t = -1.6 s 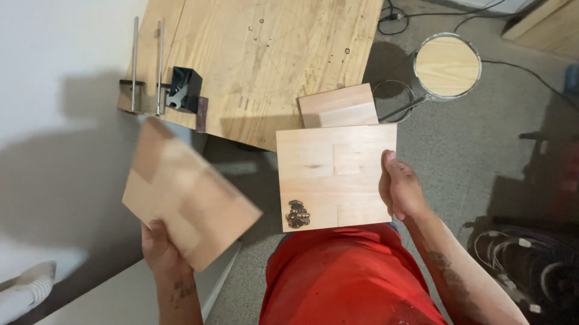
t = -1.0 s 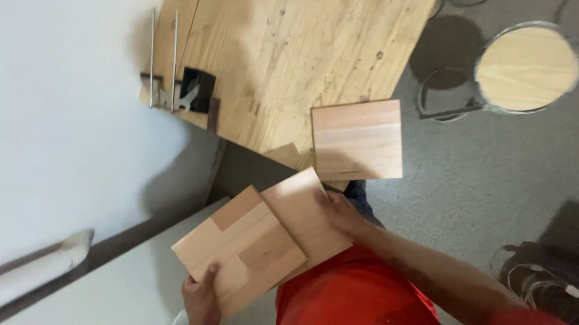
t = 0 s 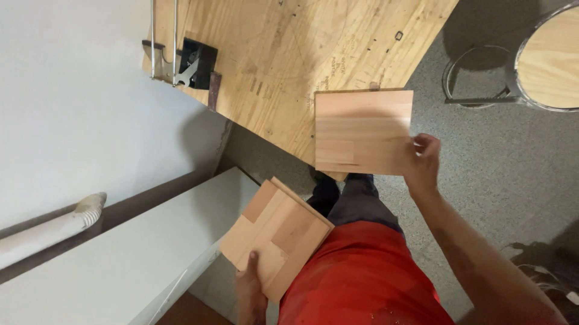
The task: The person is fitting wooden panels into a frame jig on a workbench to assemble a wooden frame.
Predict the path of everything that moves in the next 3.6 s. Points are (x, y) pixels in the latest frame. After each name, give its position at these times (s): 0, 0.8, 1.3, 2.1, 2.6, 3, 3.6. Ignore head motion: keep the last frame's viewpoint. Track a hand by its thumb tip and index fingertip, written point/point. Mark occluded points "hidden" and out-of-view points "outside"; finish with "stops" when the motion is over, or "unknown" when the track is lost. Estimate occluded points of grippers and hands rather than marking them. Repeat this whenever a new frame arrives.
patchwork wooden panel: (274, 239) (265, 232) (266, 226) (270, 232) (272, 223) (320, 161) (354, 149)
wooden panel with dark emblem: (301, 200) (294, 190) (296, 187) (298, 191) (309, 183) (370, 140) (400, 137)
plain pinkish wooden panel: (363, 132) (537, 150) (532, 159) (381, 127) (365, 130) (382, 133) (402, 120)
left hand: (254, 250)/(257, 250) (251, 246)/(242, 240) (252, 241)/(240, 248) (251, 248)/(248, 245) (250, 235)/(246, 226) (301, 161)/(286, 158) (321, 145)/(306, 137)
right hand: (406, 140)/(417, 138) (442, 125)/(438, 145) (440, 135)/(432, 154) (433, 117)/(422, 128) (418, 118)/(409, 133) (404, 128)/(396, 150) (415, 129)/(394, 131)

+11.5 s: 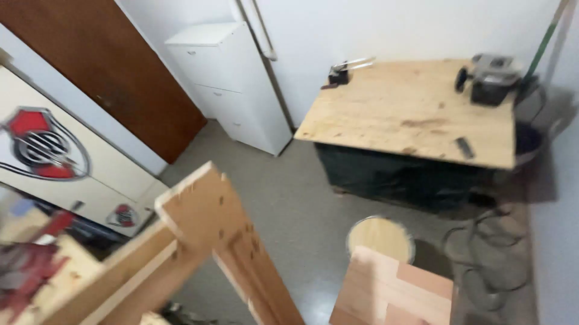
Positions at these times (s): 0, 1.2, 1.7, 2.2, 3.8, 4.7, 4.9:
patchwork wooden panel: hidden hidden hidden (375, 160) (382, 205) (424, 166) (412, 161)
wooden frame jig: hidden (344, 120) (380, 138) (379, 128) (377, 40) (380, 110) (383, 123)

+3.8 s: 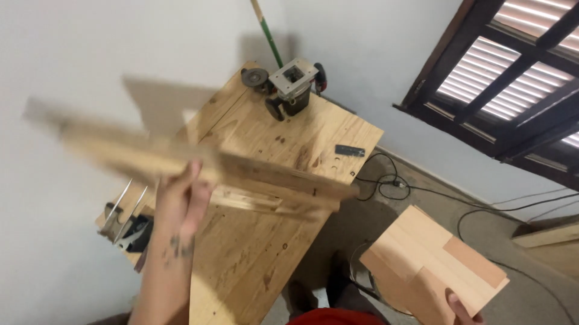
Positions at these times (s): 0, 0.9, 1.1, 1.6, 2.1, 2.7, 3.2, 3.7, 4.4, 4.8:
patchwork wooden panel: (434, 268) (419, 211) (415, 224) (382, 235) (293, 272) outside (220, 320) (212, 323) (210, 315) (210, 315)
wooden frame jig: (204, 172) (266, 206) (271, 207) (274, 204) (274, 204) (274, 204) (274, 204) (269, 211) (273, 200) (276, 204)
small flat black block: (349, 151) (349, 151) (349, 151) (349, 151) (349, 151) (349, 151) (349, 151) (349, 151) (350, 146) (354, 133)
left hand: (194, 164)/(193, 182) (225, 187)/(233, 189) (231, 186)/(234, 185) (252, 194)/(263, 198) (253, 279)/(263, 289) outside outside outside (303, 250)/(291, 229) (308, 249)/(299, 233)
right hand: (442, 312)/(447, 301) (437, 212)/(442, 217) (434, 226)/(438, 224) (395, 235)/(404, 229) (308, 258)/(308, 239) (230, 310)/(229, 285) (222, 309)/(228, 277) (289, 273)/(282, 250) (355, 151)/(355, 135) (358, 143)/(361, 127)

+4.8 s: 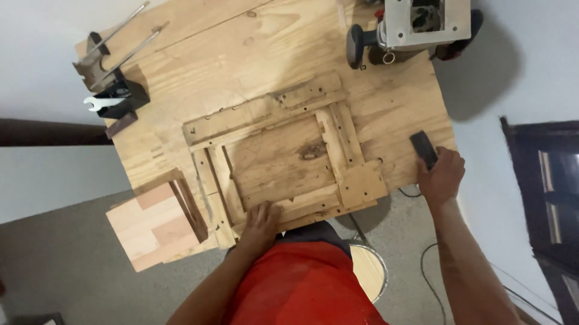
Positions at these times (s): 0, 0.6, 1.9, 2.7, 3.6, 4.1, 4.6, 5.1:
wooden frame jig: (279, 162) (283, 162) (311, 153) (314, 149) stops
router with metal base plate: (418, 25) (418, 25) (418, 25) (417, 36) (296, 7) (302, 2) (298, 10) (298, 10)
small flat black block: (424, 151) (431, 150) (432, 142) (434, 143) (434, 143) (434, 143) (434, 143) (441, 137)
left hand: (278, 227)/(281, 208) (271, 231)/(282, 211) (309, 213)/(317, 198) (340, 193)/(339, 172) (345, 193)/(336, 167) (339, 209)/(337, 172) (356, 189)/(351, 167) (350, 186)/(353, 170)
right hand: (417, 162)/(439, 149) (384, 162)/(380, 174) (428, 130)/(451, 109) (449, 33)/(464, 26) outside (352, 4)/outside (415, 68)/(415, 68) (441, 131)/(439, 117)

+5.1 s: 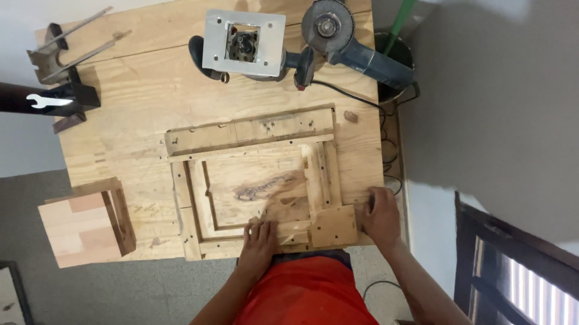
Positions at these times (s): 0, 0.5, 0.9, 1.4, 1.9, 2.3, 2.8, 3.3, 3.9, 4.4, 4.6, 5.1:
patchwork wooden panel: (81, 229) (81, 229) (81, 229) (81, 229) (81, 229) (105, 222) (98, 224) (73, 271) (48, 280) (43, 281) (44, 279) (132, 245)
wooden frame jig: (256, 185) (256, 185) (263, 185) (274, 181) stops
small flat black block: (369, 208) (372, 192) (375, 180) stops
left hand: (269, 237)/(274, 222) (274, 236)/(278, 221) (274, 236)/(277, 220) (281, 238)/(281, 222) (132, 244)/(102, 238) (65, 243)/(60, 237) (48, 247)/(49, 238) (6, 291)/outside outside outside outside (88, 274)/(88, 273)
right hand: (367, 204)/(370, 190) (349, 169)/(356, 154) (333, 171)/(335, 156) (327, 169)/(334, 158) (320, 175)/(328, 164) (131, 262)/(148, 244) (121, 244)/(128, 225) (76, 255)/(94, 243) (61, 259)/(69, 262) (37, 267)/(45, 264) (36, 268)/(41, 261) (144, 257)/(159, 236)

